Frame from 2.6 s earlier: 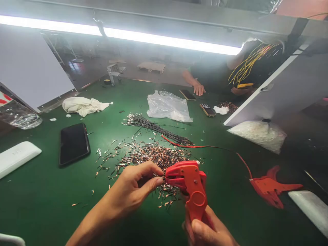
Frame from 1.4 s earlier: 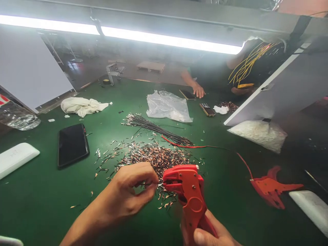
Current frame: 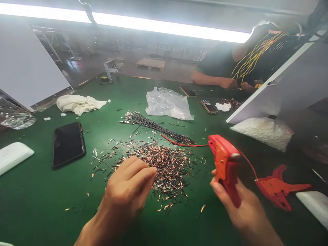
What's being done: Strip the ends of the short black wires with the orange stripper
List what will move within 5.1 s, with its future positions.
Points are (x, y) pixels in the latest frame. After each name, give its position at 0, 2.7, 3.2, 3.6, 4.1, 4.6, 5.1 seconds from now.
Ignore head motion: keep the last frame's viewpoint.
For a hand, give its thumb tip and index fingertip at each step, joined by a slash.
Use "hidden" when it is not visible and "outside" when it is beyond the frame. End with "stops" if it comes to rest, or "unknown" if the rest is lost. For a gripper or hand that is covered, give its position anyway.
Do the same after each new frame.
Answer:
orange wire stripper: (226, 166) (216, 167) (210, 168) (213, 168) (230, 170) (209, 189) (202, 200)
right hand: (213, 184)/(210, 183) (206, 185)/(200, 177) (210, 179)/(220, 167) (218, 180)/(220, 175) (233, 215)/(212, 190) outside/(190, 200) outside/(190, 245)

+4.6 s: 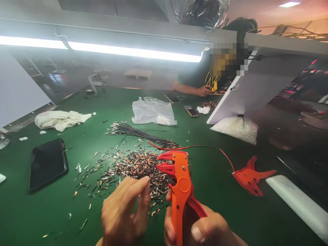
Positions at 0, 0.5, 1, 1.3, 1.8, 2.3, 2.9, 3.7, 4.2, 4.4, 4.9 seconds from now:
orange wire stripper: (183, 187) (177, 198) (181, 199) (181, 201) (180, 187) (178, 186) (187, 176) (188, 180) (182, 188) (181, 190) (180, 200)
short black wire: hidden hidden (166, 197) hidden hidden hidden hidden (177, 203) (164, 192) (158, 188) (144, 177)
left hand: (143, 187)/(150, 184) (153, 200)/(163, 201) (158, 201)/(166, 202) (157, 200)/(165, 204) (152, 194)/(159, 191) (158, 193)/(160, 181) (158, 200)/(164, 199) (163, 210)/(172, 211) (147, 193)/(154, 183) (147, 190)/(153, 186) (130, 179)/(137, 177)
right hand: (198, 245)/(169, 201) outside/(168, 243) (196, 228)/(185, 244) (193, 218)/outside (189, 202)/(176, 224) (183, 219)/(169, 207) (187, 212)/(170, 177) (191, 239)/(169, 177) outside/(166, 202) outside/(164, 207) outside/(163, 219)

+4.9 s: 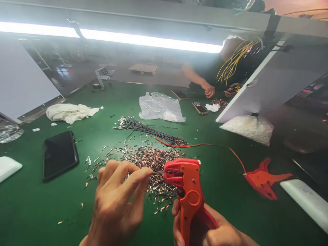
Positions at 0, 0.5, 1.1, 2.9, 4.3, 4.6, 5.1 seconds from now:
orange wire stripper: (192, 198) (191, 204) (193, 207) (208, 197) stops
short black wire: hidden hidden hidden hidden hidden (181, 136) (167, 189)
left hand: (142, 174)/(150, 173) (143, 176)/(153, 180) (145, 177)/(153, 182) (160, 196)/(163, 208) (163, 196)/(163, 206) (160, 193)/(163, 203) (154, 194)/(165, 192)
right hand: outside/(175, 216) outside/(174, 226) outside (210, 181)/(217, 164) (187, 145)/(186, 141) (183, 137)/(182, 131) (178, 191)/(169, 200)

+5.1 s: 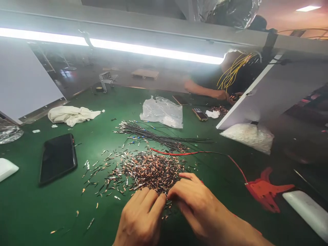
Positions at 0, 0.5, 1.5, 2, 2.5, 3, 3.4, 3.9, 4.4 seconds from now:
orange wire stripper: (211, 208) (211, 208) (211, 208) (211, 169) (202, 186) (192, 203) (188, 206) (205, 169) (198, 174)
short black wire: (167, 198) hidden hidden hidden hidden (154, 183) (154, 188) hidden hidden
left hand: (154, 202)/(166, 201) (150, 192)/(155, 193) (148, 186)/(151, 186) (140, 188)/(148, 183) (139, 189)/(145, 180) (140, 190)/(146, 187) (142, 192)/(149, 194) (146, 192)/(152, 198) (157, 196)/(163, 201)
right hand: (179, 201)/(169, 210) (193, 208)/(191, 178) (231, 239)/(220, 203) (222, 187)/(209, 187) (215, 238)/(184, 207) outside/(177, 236) outside/(177, 244) (210, 181)/(208, 169) (194, 185)/(204, 171)

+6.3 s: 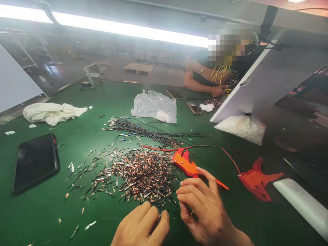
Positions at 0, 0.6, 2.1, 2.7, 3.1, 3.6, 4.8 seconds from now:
left hand: (159, 216)/(166, 217) (161, 217)/(167, 216) (156, 207)/(158, 220) (160, 205)/(161, 217) (160, 204)/(162, 216) (162, 203)/(162, 213) (153, 204)/(161, 201)
right hand: (185, 200)/(178, 208) (174, 219)/(172, 221) (182, 205)/(179, 209) (184, 200)/(180, 206) (186, 199)/(182, 205) (188, 196)/(185, 202) (185, 197)/(180, 202)

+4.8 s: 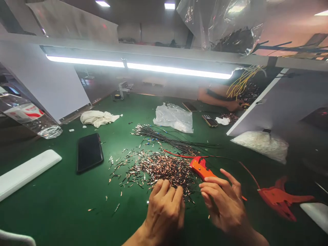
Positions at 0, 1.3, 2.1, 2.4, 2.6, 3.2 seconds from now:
orange wire stripper: (207, 175) (207, 175) (215, 172) (222, 164) (205, 178) (200, 184)
left hand: (179, 194)/(184, 194) (181, 192)/(186, 202) (170, 183)/(175, 187) (169, 184)/(171, 182) (202, 220)/(190, 192) (181, 211)/(190, 189)
right hand: (206, 191)/(201, 194) (217, 178)/(214, 176) (226, 187)/(223, 183) (236, 209)/(211, 177) (223, 236)/(197, 184) (199, 229)/(191, 192)

